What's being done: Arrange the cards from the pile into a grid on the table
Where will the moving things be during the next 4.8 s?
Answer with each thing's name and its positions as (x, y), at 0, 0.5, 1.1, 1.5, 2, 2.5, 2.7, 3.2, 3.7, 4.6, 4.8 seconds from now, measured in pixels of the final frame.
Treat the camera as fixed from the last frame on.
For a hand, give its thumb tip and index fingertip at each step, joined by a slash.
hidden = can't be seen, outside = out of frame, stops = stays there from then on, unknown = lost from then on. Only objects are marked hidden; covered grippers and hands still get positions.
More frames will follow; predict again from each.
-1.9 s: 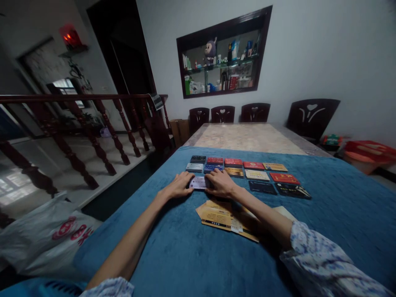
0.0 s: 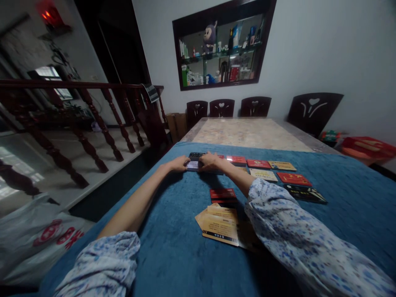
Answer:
tan card with black stripe: (220, 229) (220, 229) (220, 229) (220, 229) (220, 229) (211, 219) (205, 217) (202, 216) (199, 213) (199, 200) (199, 200)
left hand: (185, 169)/(190, 167) (185, 169)/(191, 161) (189, 181)/(196, 175) (205, 200)/(211, 196) (213, 238)/(220, 230) (205, 231)/(206, 226) (200, 229)/(199, 225) (194, 223)/(192, 223) (191, 209)/(191, 213) (187, 201)/(194, 194) (188, 203)/(196, 195)
right hand: (200, 172)/(200, 167) (199, 172)/(200, 167) (207, 172)/(203, 168) (214, 183)/(210, 179) (218, 195)/(215, 194) (215, 213)/(214, 210) (215, 222)/(213, 215) (214, 227)/(212, 218) (210, 211)/(206, 211) (213, 204)/(202, 191) (213, 203)/(202, 191)

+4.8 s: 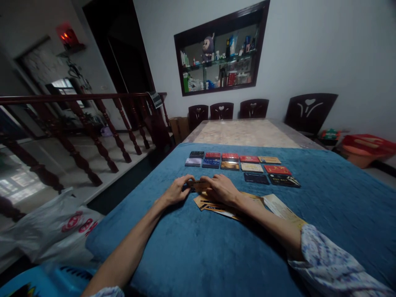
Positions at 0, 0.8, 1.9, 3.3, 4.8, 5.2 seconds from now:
tan card with black stripe: (198, 186) (201, 183) (212, 182) (263, 165) (273, 155) (273, 155)
left hand: (189, 189)/(195, 183) (191, 188)/(196, 177) (202, 188)/(207, 177) (250, 171)/(253, 166) (260, 160)/(259, 160) (261, 160)/(260, 158)
right hand: (209, 189)/(200, 180) (209, 188)/(202, 176) (219, 188)/(216, 176) (270, 174)/(269, 168) (278, 161)/(273, 160) (279, 163)/(273, 161)

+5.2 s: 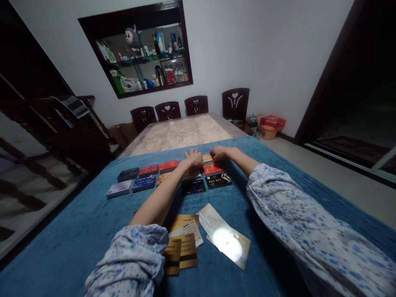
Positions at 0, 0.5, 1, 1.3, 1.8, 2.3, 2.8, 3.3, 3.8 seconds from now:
black card with white and yellow back: (225, 236) (225, 236) (225, 236) (225, 236) (225, 236) (228, 233) (223, 231) (221, 227) (220, 218)
left hand: (201, 164)/(201, 161) (200, 166)/(204, 160) (196, 188)/(204, 182) (201, 211)/(209, 207) (214, 232)/(220, 225) (221, 226)/(226, 214) (214, 230)/(219, 215) (218, 227)/(218, 221) (208, 212)/(218, 213)
right hand: (216, 163)/(212, 161) (216, 160)/(210, 152) (219, 168)/(213, 165) (221, 183)/(215, 183) (230, 212)/(223, 211) (230, 232)/(226, 219) (227, 243)/(224, 223) (228, 236)/(224, 226) (233, 216)/(224, 210)

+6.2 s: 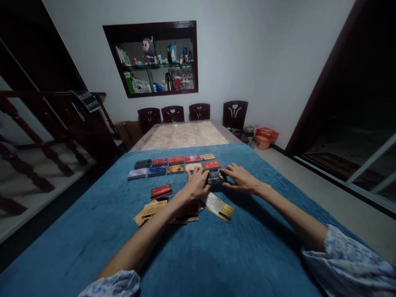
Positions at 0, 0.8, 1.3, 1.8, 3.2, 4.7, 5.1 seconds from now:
gold card: hidden (180, 216) (180, 216) (180, 216) (180, 216) (189, 206) (189, 205)
left hand: (208, 186)/(211, 176) (208, 178)/(210, 173) (208, 178)/(210, 173) (209, 179)/(210, 174) (184, 203)/(187, 202) (185, 219)/(188, 214) (186, 218)/(189, 216)
right hand: (223, 184)/(218, 173) (221, 177)/(218, 170) (222, 177)/(218, 169) (222, 177)/(218, 170) (204, 193)/(201, 192) (202, 211)/(198, 204) (202, 213)/(200, 206)

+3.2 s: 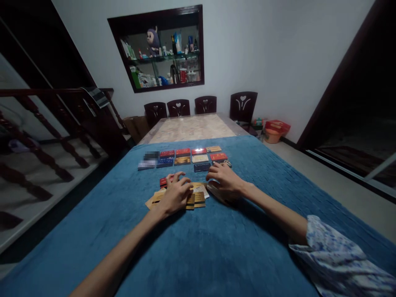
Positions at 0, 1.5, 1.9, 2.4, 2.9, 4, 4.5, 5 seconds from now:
gold card: (187, 200) (195, 193) (196, 192) (194, 189) (193, 187) (193, 181) (193, 180) (190, 176)
left hand: (190, 190)/(193, 190) (191, 205)/(194, 201) (193, 204)/(196, 203) (190, 198)/(193, 200) (182, 189)/(192, 182) (184, 182)/(190, 175) (185, 187)/(189, 174) (181, 183)/(187, 172)
right hand: (210, 182)/(207, 182) (208, 199)/(204, 192) (208, 200)/(206, 194) (203, 193)/(202, 193) (203, 182)/(199, 182) (203, 184)/(195, 173) (201, 185)/(197, 172) (198, 182)/(195, 171)

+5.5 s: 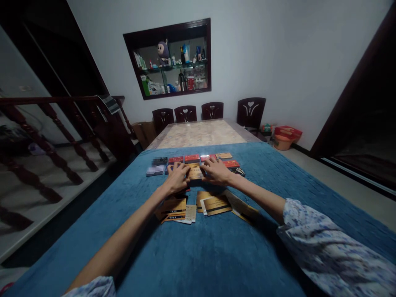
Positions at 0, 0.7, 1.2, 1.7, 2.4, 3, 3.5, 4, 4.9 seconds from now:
left hand: (187, 180)/(193, 171) (185, 172)/(187, 168) (185, 173)/(187, 171) (185, 173)/(187, 171) (179, 174)/(184, 168) (168, 189)/(174, 187) (170, 194)/(177, 191) (169, 194)/(176, 189) (166, 189)/(172, 187)
right hand: (203, 180)/(202, 172) (199, 170)/(198, 167) (200, 171)/(199, 169) (198, 171)/(199, 169) (198, 169)/(196, 165) (192, 185)/(187, 181) (191, 193)/(186, 190) (187, 189)/(186, 189) (186, 182)/(183, 183)

